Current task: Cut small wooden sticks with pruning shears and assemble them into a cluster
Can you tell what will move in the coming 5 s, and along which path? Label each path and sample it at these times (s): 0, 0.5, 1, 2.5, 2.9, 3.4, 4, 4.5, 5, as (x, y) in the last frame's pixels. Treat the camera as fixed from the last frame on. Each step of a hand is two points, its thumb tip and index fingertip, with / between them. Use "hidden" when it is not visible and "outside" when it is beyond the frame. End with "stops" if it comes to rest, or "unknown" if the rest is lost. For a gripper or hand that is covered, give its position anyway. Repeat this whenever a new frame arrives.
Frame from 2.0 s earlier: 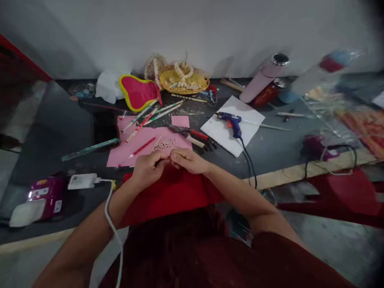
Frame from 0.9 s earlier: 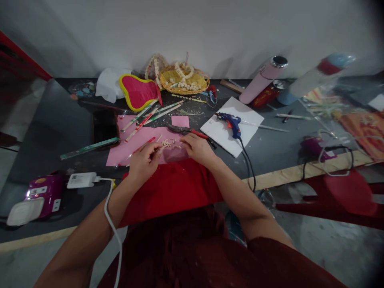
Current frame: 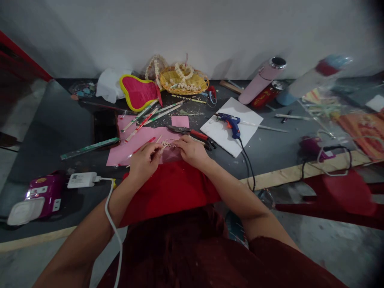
right hand: (180, 148)/(172, 143) (173, 150)/(171, 149) (169, 153)/(171, 149) (170, 155)/(168, 155) (170, 157)/(168, 155) (171, 155)/(168, 154) (170, 155)/(168, 155) (171, 155)/(168, 154) (174, 154)/(170, 153)

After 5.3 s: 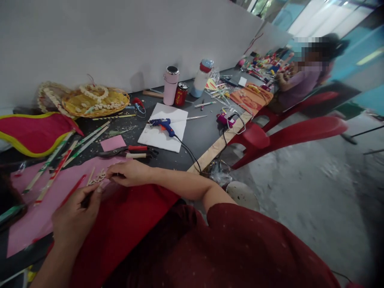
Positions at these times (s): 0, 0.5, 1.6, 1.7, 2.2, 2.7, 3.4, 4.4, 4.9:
pruning shears with red and cream handles: (131, 152) (131, 152) (121, 142) (119, 142) (115, 165) (114, 169) (108, 172) (113, 173) (113, 170)
thin wooden stick: (100, 183) (95, 185) (82, 181) (81, 180) (55, 190) (55, 193) (65, 193) (65, 194) (72, 192)
left hand: (99, 191)/(100, 181) (98, 190)/(97, 187) (81, 191)/(82, 187) (79, 192)/(81, 187) (54, 194)/(58, 192) (55, 195)/(63, 192) (69, 193)/(71, 193) (70, 194)/(73, 193) (74, 194)/(80, 195)
right hand: (113, 179)/(108, 180) (118, 162)/(108, 162) (117, 159)/(122, 155) (118, 163)/(123, 158) (128, 172)/(110, 170) (126, 176)/(111, 175) (127, 175)/(109, 175) (120, 175)/(106, 168) (122, 174)/(104, 163)

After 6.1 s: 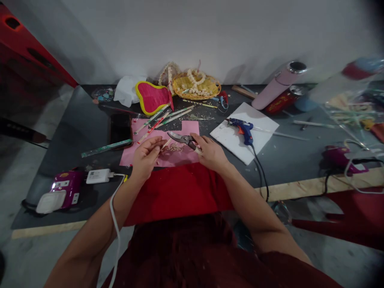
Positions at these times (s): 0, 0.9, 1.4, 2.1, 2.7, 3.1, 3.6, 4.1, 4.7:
left hand: (162, 146)/(161, 138) (163, 150)/(167, 151) (163, 149)/(166, 152) (163, 150)/(166, 151) (164, 152)/(168, 155) (164, 151)/(167, 153) (166, 152)/(170, 157) (165, 151)/(168, 151) (164, 151)/(169, 153)
right hand: (196, 149)/(191, 135) (195, 153)/(187, 136) (194, 151)/(186, 139) (194, 152)/(186, 139) (196, 153)/(186, 137) (194, 151)/(186, 140) (196, 152)/(186, 138) (195, 152)/(185, 138) (194, 153)/(185, 140)

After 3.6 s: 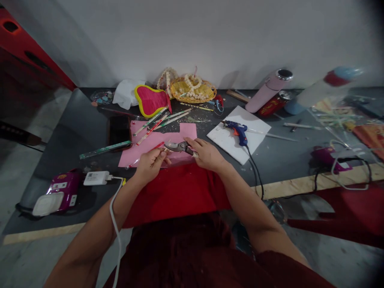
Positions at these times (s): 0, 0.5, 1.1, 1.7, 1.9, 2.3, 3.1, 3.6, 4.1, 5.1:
pruning shears with red and cream handles: (187, 147) (185, 148) (186, 149) (197, 138) (197, 138) (199, 141) stops
thin wooden stick: (165, 150) (164, 148) (163, 148) (169, 151) (170, 153) (177, 154) (172, 158) (171, 161) stops
left hand: (165, 152)/(169, 157) (165, 151)/(167, 151) (164, 152)/(168, 154) (169, 155)/(172, 152) (170, 156)/(174, 152) (171, 159)/(177, 153) (161, 148)/(164, 135) (168, 153)/(158, 133) (167, 157)/(172, 148) (169, 155)/(160, 136)
right hand: (194, 153)/(185, 139) (193, 153)/(184, 139) (192, 153)/(183, 142) (194, 146)/(198, 132) (195, 144)/(196, 135) (179, 155)/(180, 160) (178, 163)/(175, 162) stops

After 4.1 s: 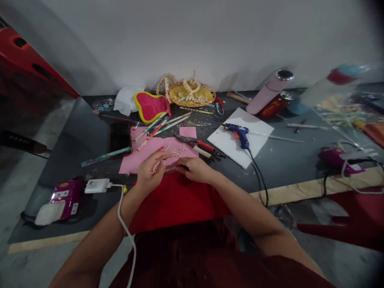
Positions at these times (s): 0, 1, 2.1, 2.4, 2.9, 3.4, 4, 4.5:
thin wooden stick: (171, 167) (170, 169) (170, 169) (174, 162) (176, 160) (176, 162) (177, 162) (165, 151)
left hand: (166, 163)/(171, 155) (168, 162)/(158, 143) (152, 152)/(163, 145) (167, 161)/(165, 148) (166, 163)/(173, 159) (169, 163)/(174, 161) (171, 163)/(175, 161) (163, 154)/(165, 152)
right hand: (178, 169)/(174, 168) (178, 170)/(174, 168) (179, 170)/(174, 169) (180, 163)/(177, 163) (183, 161)/(179, 161) (181, 161)/(181, 170) (183, 159)/(181, 170) (184, 158)/(180, 158)

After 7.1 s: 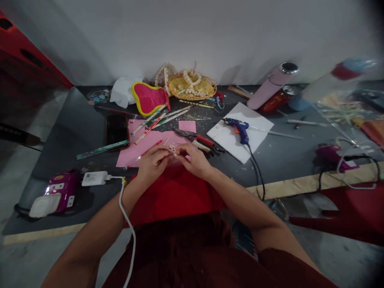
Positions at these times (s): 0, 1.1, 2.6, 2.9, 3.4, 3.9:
pruning shears with red and cream handles: (197, 139) (197, 139) (197, 139) (197, 139) (197, 137) (202, 131)
thin wooden stick: (172, 153) (173, 154) (174, 153) (172, 151) (168, 149) (162, 146)
left hand: (168, 156)/(173, 154) (170, 157)/(173, 155) (170, 156)/(172, 154) (170, 156)/(172, 154) (166, 153)/(168, 151) (161, 149)/(163, 147)
right hand: (178, 156)/(175, 150) (177, 157)/(175, 156) (178, 155)/(176, 154) (185, 147)/(180, 141) (194, 145)/(197, 143) (198, 140)/(203, 142)

